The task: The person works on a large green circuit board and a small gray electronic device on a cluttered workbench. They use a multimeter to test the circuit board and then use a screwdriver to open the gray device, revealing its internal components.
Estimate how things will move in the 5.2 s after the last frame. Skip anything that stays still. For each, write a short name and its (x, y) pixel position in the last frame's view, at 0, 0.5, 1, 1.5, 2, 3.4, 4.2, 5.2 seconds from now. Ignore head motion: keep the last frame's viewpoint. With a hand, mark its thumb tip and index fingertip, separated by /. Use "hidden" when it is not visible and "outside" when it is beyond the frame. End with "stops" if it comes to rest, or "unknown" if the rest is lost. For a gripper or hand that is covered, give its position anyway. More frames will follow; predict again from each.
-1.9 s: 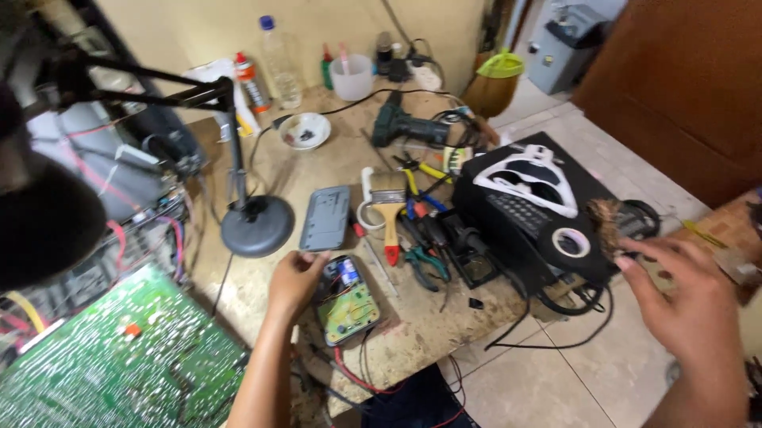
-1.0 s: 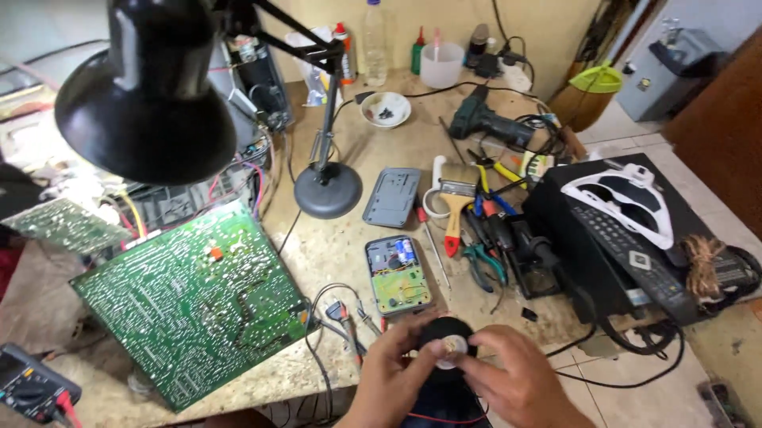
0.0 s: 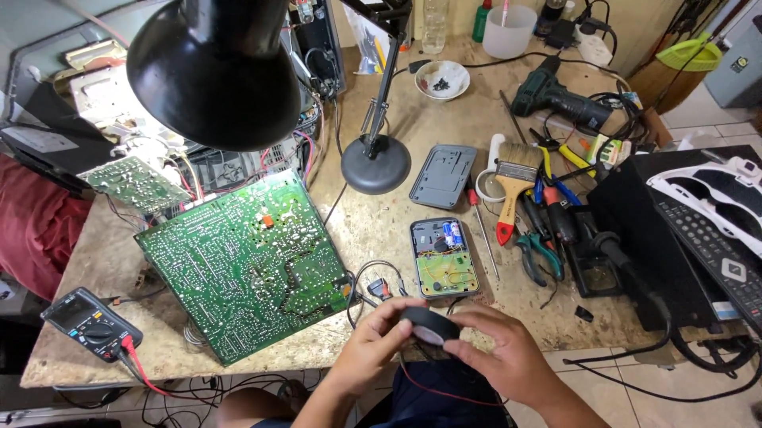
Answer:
black tape roll: (430, 327) (408, 314) (400, 318) (404, 329) (404, 362) (384, 325) (474, 342) (709, 288)
left hand: (411, 326)/(423, 305) (409, 335)/(403, 324) (420, 342)/(404, 330) (408, 354)/(399, 343) (410, 349)/(417, 328) (406, 340)/(398, 334) (492, 342)/(494, 341) outside
right hand: (448, 345)/(440, 320) (439, 326)/(432, 314) (427, 315)/(429, 310) (435, 327)/(429, 317) (439, 337)/(430, 338) (409, 330)/(411, 330) (531, 355)/(522, 358) (737, 424)/(723, 409)

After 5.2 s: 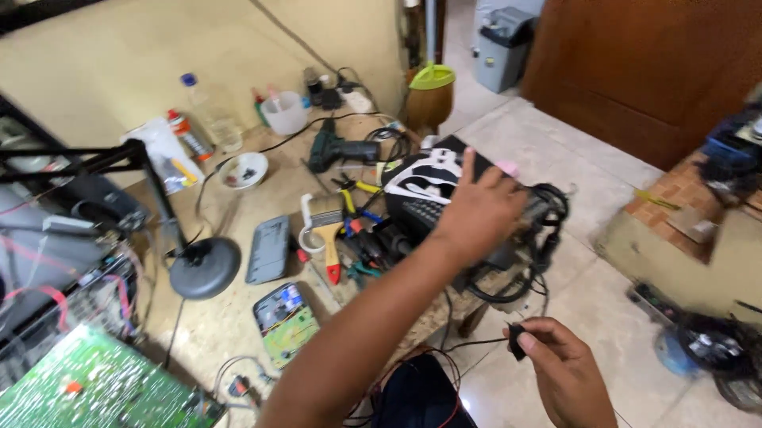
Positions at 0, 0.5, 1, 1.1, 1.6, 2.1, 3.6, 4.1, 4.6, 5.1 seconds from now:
black tape roll: (444, 254) (503, 197) stops
piece of black tape: (517, 340) (365, 337) (312, 333) (311, 333) (290, 328) (281, 289) (294, 288) stops
gray device body with circuit board: (287, 325) (287, 325) (287, 325) (287, 325) (287, 325) (293, 328) (304, 333) (308, 333) stops
left hand: (516, 220)/(521, 197) (348, 342)/(352, 338) (302, 340)/(303, 343) (303, 340)/(304, 344) (275, 336)/(279, 336) (265, 303)/(267, 297) (286, 285)/(287, 294) stops
right hand: (527, 335)/(519, 328) (401, 349)/(379, 326) (342, 334)/(324, 324) (342, 335)/(322, 327) (319, 319)/(306, 315) (283, 276)/(279, 267) (302, 276)/(297, 269) (297, 280)/(295, 276) (296, 286)/(303, 286) (299, 290)/(302, 287)

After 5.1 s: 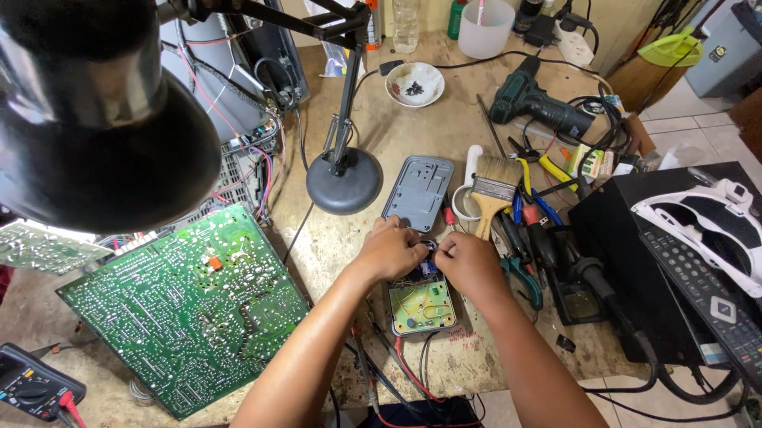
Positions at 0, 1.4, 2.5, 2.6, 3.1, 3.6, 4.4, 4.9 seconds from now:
gray device body with circuit board: (420, 294) (422, 294) (409, 308) (417, 306) (429, 303) (423, 308) (424, 313) (417, 305)
left hand: (424, 250)/(417, 253) (406, 308)/(393, 311) (426, 324)/(402, 274) (423, 306)/(412, 266) (421, 294)/(424, 243) (418, 281)/(421, 243) (424, 272)/(423, 249) (376, 239)/(382, 228)
right hand: (437, 256)/(439, 252) (448, 269)/(420, 267) (449, 256)/(440, 253) (455, 261)/(450, 252) (433, 253)/(445, 249) (440, 266)/(433, 255) (443, 281)/(431, 264) (436, 216)/(449, 218)

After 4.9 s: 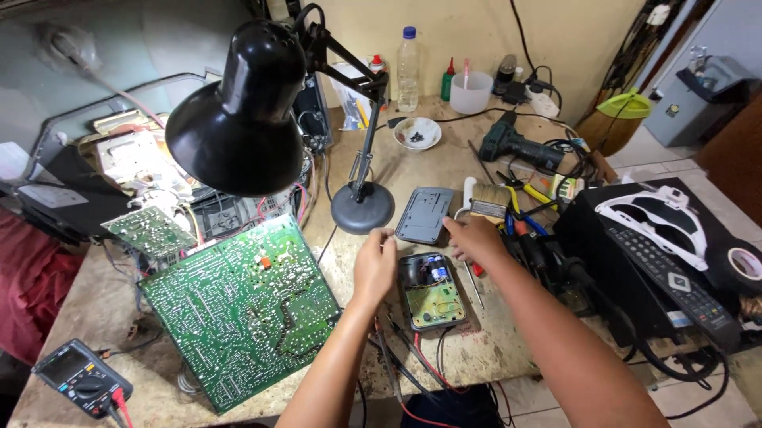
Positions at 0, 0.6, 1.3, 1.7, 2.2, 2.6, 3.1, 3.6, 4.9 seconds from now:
gray device back cover: (425, 215) (461, 229) (434, 271) (418, 280) (420, 283) (427, 282) (439, 302) (441, 308) (436, 296)
gray device body with circuit board: (431, 290) (431, 290) (424, 302) (418, 311) (421, 311) (427, 300) (437, 313) (441, 319) (436, 307)
left hand: (393, 240)/(397, 233) (408, 228)/(409, 217) (404, 214)/(421, 215) (359, 248)/(376, 265) (368, 248)/(390, 254) (394, 252)/(395, 252) (424, 264)/(425, 260) (432, 275)/(412, 268) (401, 254)/(397, 245)
right hand: (440, 224)/(451, 230) (479, 231)/(487, 224) (401, 274)/(439, 230) (390, 287)/(431, 245) (385, 290)/(431, 253) (401, 299)/(435, 242) (448, 236)/(444, 249) (438, 247)/(447, 278) (466, 251)/(471, 257)

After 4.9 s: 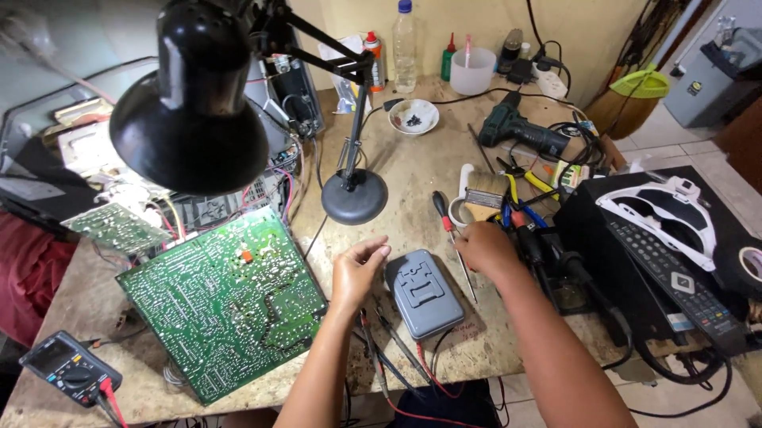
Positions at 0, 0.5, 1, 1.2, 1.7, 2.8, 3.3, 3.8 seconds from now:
red and black screwdriver: (449, 226) (446, 218) (414, 195) (438, 197) (428, 201) (407, 213) (404, 214) (404, 221)
left hand: (388, 249)/(384, 239) (402, 265)/(395, 257) (418, 278)/(412, 261) (419, 279)/(414, 262) (419, 277)/(414, 266) (412, 267)/(410, 262) (417, 265)/(411, 258) (402, 273)/(418, 257)
right hand: (457, 245)/(463, 251) (447, 239)/(460, 244) (432, 232)/(422, 220) (423, 231)/(418, 224) (422, 233)/(417, 228) (407, 239)/(407, 234) (405, 240)/(405, 238) (406, 244)/(402, 212)

